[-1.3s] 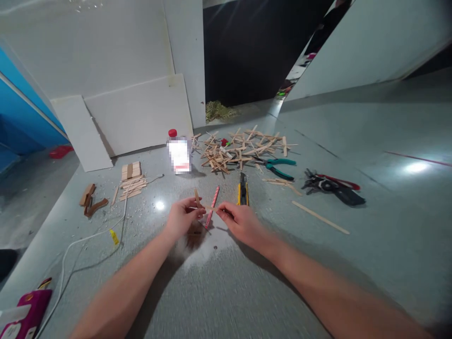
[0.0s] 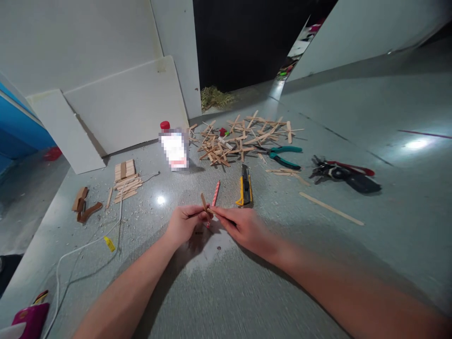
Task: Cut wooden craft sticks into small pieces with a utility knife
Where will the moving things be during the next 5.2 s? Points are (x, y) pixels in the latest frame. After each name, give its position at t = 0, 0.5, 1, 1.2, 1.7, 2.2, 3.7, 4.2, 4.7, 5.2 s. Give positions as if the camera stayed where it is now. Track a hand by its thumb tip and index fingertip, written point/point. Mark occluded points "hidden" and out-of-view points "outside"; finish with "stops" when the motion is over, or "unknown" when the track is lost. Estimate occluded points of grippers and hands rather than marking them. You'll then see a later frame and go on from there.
slotted wooden craft stick: (205, 205) (204, 210) (207, 213) (207, 212) (206, 208) (207, 210) (210, 213) (212, 216) (216, 217) (217, 219)
plain wooden craft stick: (213, 211) (213, 215) (214, 219) (215, 219) (215, 217) (214, 217) (216, 220) (218, 223) (222, 222) (222, 219)
left hand: (211, 213)/(213, 212) (210, 216)/(212, 214) (211, 220)/(212, 222) (211, 220)/(214, 218) (211, 219)/(214, 212) (212, 219)/(214, 213) (216, 225)/(216, 217) (219, 228)/(219, 222) (219, 227)/(218, 220) (216, 221)/(215, 217)
right hand: (219, 219)/(207, 210) (217, 222)/(205, 213) (218, 223)/(208, 226) (217, 222)/(208, 226) (219, 221)/(207, 217) (219, 223)/(207, 218) (223, 227)/(211, 225) (222, 227)/(215, 234) (224, 225)/(222, 236) (225, 223)/(218, 228)

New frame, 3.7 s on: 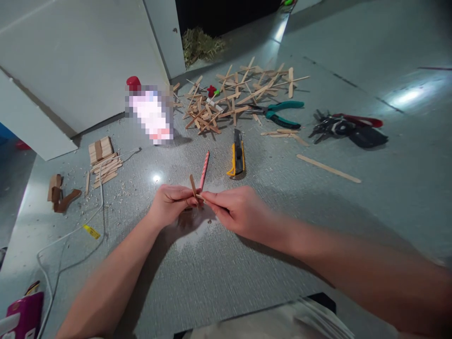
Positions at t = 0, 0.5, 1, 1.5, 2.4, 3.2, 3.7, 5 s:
slotted wooden craft stick: (194, 190) (197, 192) (202, 193) (203, 195) (205, 189) (219, 216) (216, 208) (223, 214)
plain wooden craft stick: (201, 197) (204, 199) (208, 198) (208, 194) (213, 196) hidden hidden (247, 181)
left hand: (201, 202)/(202, 193) (204, 205)/(206, 198) (205, 203)/(205, 196) (202, 197)/(201, 192) (147, 180)/(144, 174) (224, 228)/(218, 213) (210, 212)/(214, 203) (185, 190)/(188, 190)
right hand: (208, 203)/(197, 202) (208, 203)/(202, 211) (210, 201)/(208, 212) (211, 198)/(205, 204) (212, 198)/(200, 198) (217, 220)/(211, 218) (212, 210)/(209, 215) (226, 188)/(226, 195)

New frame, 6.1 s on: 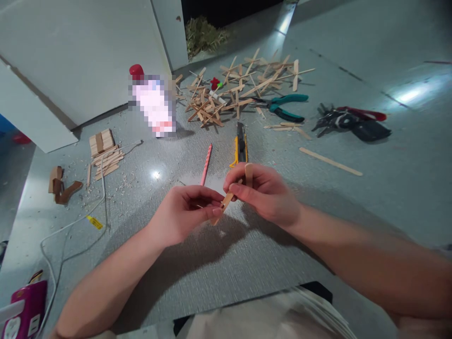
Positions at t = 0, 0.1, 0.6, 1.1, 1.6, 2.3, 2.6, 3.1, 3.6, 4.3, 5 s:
slotted wooden craft stick: (224, 205) (223, 205) (220, 202) (221, 202) (222, 201) (222, 202) (222, 201) (222, 200) (221, 199) (216, 206) (216, 198)
plain wooden craft stick: (249, 175) (249, 175) (247, 183) (246, 182) (248, 180) (248, 179) (248, 178) (246, 178) (245, 180) (246, 179) (243, 183)
left hand: (226, 212)/(225, 204) (225, 213)/(224, 204) (217, 204)/(221, 208) (220, 206)/(222, 209) (223, 205)/(222, 211) (223, 209)/(221, 210) (222, 205)/(219, 211) (217, 207)/(218, 205) (214, 212)/(219, 208) (162, 176)/(158, 188) (214, 204)/(212, 199)
right hand: (226, 188)/(226, 193) (225, 187)/(225, 192) (219, 192)/(216, 197) (219, 191)/(218, 198) (221, 189)/(218, 195) (222, 188)/(218, 193) (222, 188)/(219, 193) (220, 188)/(217, 192) (219, 190)/(217, 195) (221, 190)/(217, 193) (219, 194)/(214, 197)

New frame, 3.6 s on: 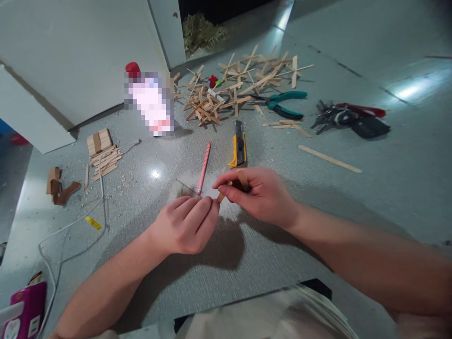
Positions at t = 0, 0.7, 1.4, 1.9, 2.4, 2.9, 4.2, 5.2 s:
slotted wooden craft stick: (220, 199) (213, 206) (213, 198) (211, 191) (210, 192) (214, 183) (216, 185) (176, 165)
plain wooden craft stick: (243, 179) (244, 178) (241, 182) (257, 186) (256, 179) (246, 175) hidden (216, 173)
left hand: (212, 212)/(218, 208) (160, 176)/(156, 188) (212, 203)/(211, 198) (211, 201)/(207, 189) (208, 198)/(208, 193) (209, 195)/(211, 186) (205, 197)/(216, 180) (174, 173)/(176, 164)
right hand: (217, 189)/(215, 194) (219, 189)/(215, 193) (217, 193)/(212, 196) (226, 192)/(219, 196) (225, 189)/(219, 190) (221, 186)/(212, 167) (212, 194)/(209, 202) (214, 177)/(221, 185)

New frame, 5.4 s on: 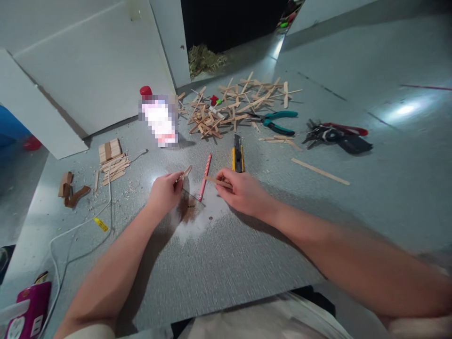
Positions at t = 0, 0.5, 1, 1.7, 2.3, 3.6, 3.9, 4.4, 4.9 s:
plain wooden craft stick: (218, 183) (216, 187) (215, 196) (219, 196) (215, 200) (204, 200) (206, 202) stops
red patterned pencil: (205, 177) (205, 177) (205, 177) (198, 166) (196, 170) stops
left hand: (181, 182)/(186, 176) (181, 179)/(182, 172) (193, 195)/(197, 190) (189, 190)/(189, 184) (184, 206)/(188, 197) (175, 191)/(169, 189) (175, 191)/(170, 189) (183, 198)/(180, 196) (201, 205)/(202, 203)
right hand: (217, 187)/(220, 188) (218, 194)/(219, 196) (220, 200)/(226, 205) (224, 197)/(232, 201) (220, 201)/(225, 205) (215, 205)/(207, 195) (218, 203)/(212, 204) (224, 198)/(220, 201) (223, 197)/(216, 199)

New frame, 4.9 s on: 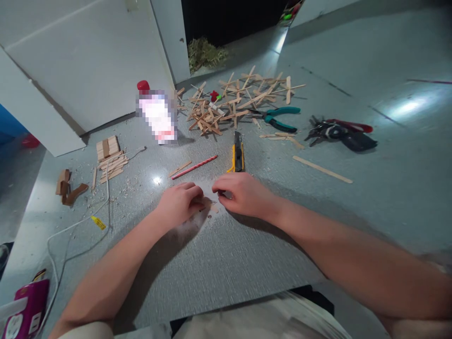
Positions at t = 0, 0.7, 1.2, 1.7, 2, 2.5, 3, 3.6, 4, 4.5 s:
red patterned pencil: (194, 168) (194, 168) (193, 169) (222, 158) (236, 180) (236, 175) (234, 176) (230, 190) stops
thin metal pin: hidden hidden (211, 205) (212, 205) (213, 204) (208, 199) (208, 200) (204, 197) stops
left hand: (200, 203)/(201, 201) (204, 203)/(206, 203) (206, 206)/(204, 209) (210, 210)/(207, 209) (211, 216)/(208, 204) (209, 217)/(208, 203) (206, 218)/(209, 207) (204, 218)/(209, 206) (208, 223)/(212, 210) (208, 220)/(212, 211)
right hand: (222, 195)/(215, 197) (222, 192)/(217, 194) (204, 165)/(199, 167) (207, 172)/(213, 172) (212, 184)/(214, 184) (213, 186)/(220, 189) (213, 186)/(216, 189) (211, 195)/(201, 196) stops

